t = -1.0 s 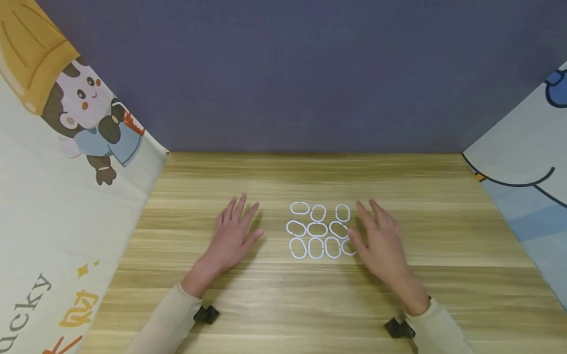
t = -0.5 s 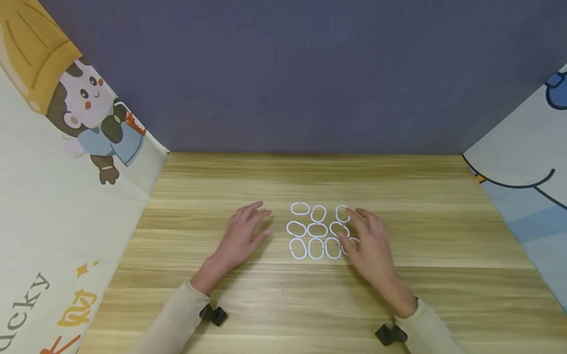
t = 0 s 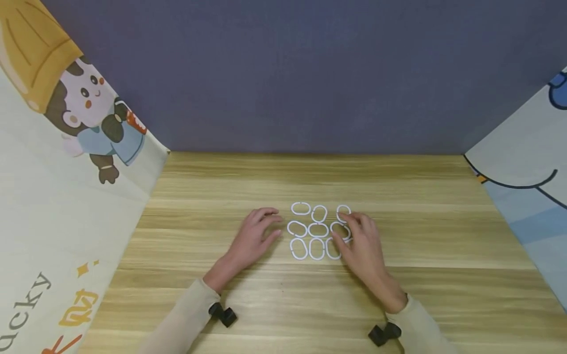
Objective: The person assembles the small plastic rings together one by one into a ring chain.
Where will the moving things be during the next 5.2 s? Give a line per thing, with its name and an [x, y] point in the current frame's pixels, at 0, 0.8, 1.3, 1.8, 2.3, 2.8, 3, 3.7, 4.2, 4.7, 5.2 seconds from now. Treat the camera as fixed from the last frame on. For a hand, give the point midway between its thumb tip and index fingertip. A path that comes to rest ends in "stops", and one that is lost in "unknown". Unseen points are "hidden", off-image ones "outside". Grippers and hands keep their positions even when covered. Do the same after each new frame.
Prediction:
white plastic ring: [297, 229] [297, 229] [297, 229] [297, 229] [298, 229] [298, 228] [298, 225] [294, 212] [297, 213] [300, 214] [304, 221]
white plastic ring: [318, 230] [318, 230] [318, 230] [318, 230] [318, 231] [320, 233] [320, 232] [320, 227] [315, 230] [312, 231] [309, 237]
left hand: [283, 228] [295, 223] [296, 223] [298, 223] [297, 223] [296, 222] [296, 220] [292, 208] [293, 206] [297, 208] [300, 215]
right hand: [339, 226] [329, 229] [327, 228] [327, 228] [328, 228] [328, 228] [328, 228] [329, 222] [324, 224] [321, 226] [317, 232]

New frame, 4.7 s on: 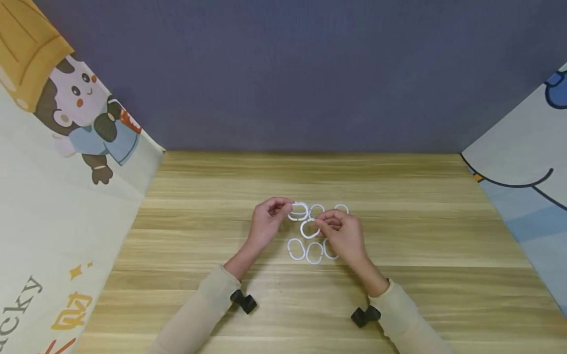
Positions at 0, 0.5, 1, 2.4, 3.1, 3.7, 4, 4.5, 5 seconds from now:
white plastic ring: [298, 211] [302, 218] [303, 221] [312, 222] [318, 215] [309, 225] [307, 226] [305, 228] [299, 230]
white plastic ring: [310, 228] [307, 234] [308, 230] [322, 211] [324, 207] [316, 215] [315, 216] [312, 218] [306, 220]
left hand: [295, 206] [298, 212] [299, 215] [308, 224] [315, 228] [306, 218] [304, 219] [305, 220] [298, 220]
right hand: [319, 223] [315, 229] [319, 227] [337, 213] [338, 208] [332, 217] [330, 218] [327, 220] [324, 221]

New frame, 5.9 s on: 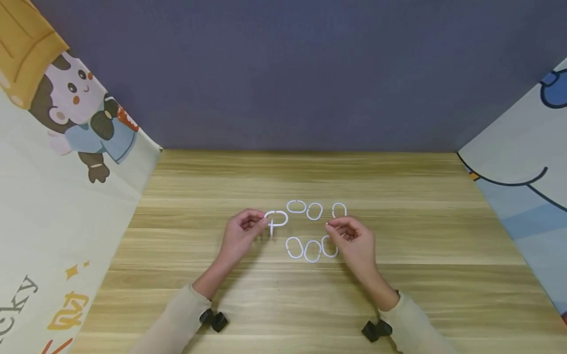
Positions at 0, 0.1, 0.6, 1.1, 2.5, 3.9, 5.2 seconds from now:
right hand: [331, 228] [330, 229] [324, 232] [318, 237] [303, 244] [300, 242] [301, 231]

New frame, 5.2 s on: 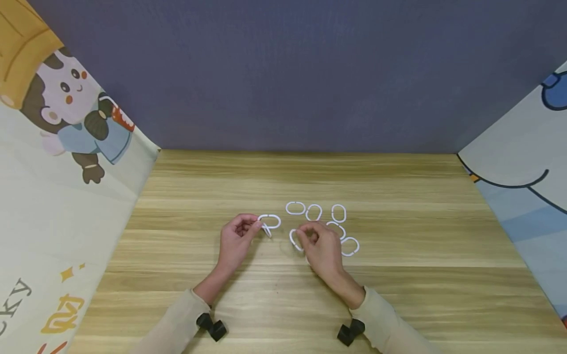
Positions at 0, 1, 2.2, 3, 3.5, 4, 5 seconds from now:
white plastic ring: [267, 229] [267, 231] [280, 239] [287, 243] [287, 243] [289, 246] [280, 240]
white plastic ring: [269, 221] [270, 224] [282, 231] [285, 234] [286, 234] [283, 237] [282, 231]
white plastic ring: [297, 240] [293, 236] [298, 228] [295, 230] [296, 231] [296, 233] [299, 221]
left hand: [261, 223] [262, 224] [275, 233] [278, 236] [277, 236] [274, 238] [274, 240]
right hand: [300, 233] [300, 230] [306, 221] [302, 224] [302, 225] [302, 227] [309, 226]

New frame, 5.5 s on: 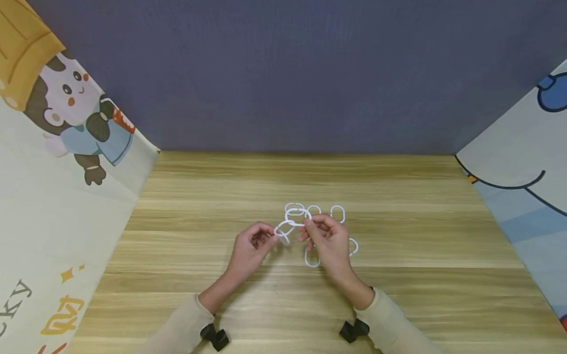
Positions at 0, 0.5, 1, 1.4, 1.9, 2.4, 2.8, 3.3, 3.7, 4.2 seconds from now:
white plastic ring: [284, 237] [295, 235] [291, 237] [285, 239] [282, 240] [279, 242] [274, 245] [277, 237] [283, 238] [286, 239]
white plastic ring: [299, 216] [297, 218] [294, 221] [290, 224] [288, 226] [288, 227] [284, 225] [283, 219] stops
left hand: [279, 238] [281, 239] [280, 232] [279, 229] [279, 229] [279, 230] [275, 229] [276, 222] stops
right hand: [306, 224] [305, 225] [302, 227] [298, 230] [297, 233] [298, 234] [308, 236] [321, 237] [319, 244] [315, 254]

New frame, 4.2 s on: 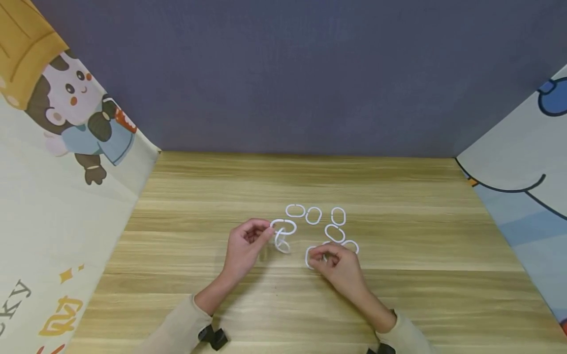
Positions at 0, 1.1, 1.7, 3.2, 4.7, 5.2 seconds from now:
white plastic ring: [314, 258] [313, 256] [309, 255] [314, 236] [297, 221] [298, 221]
right hand: [312, 262] [311, 271] [312, 268] [327, 245] [308, 233] [310, 236]

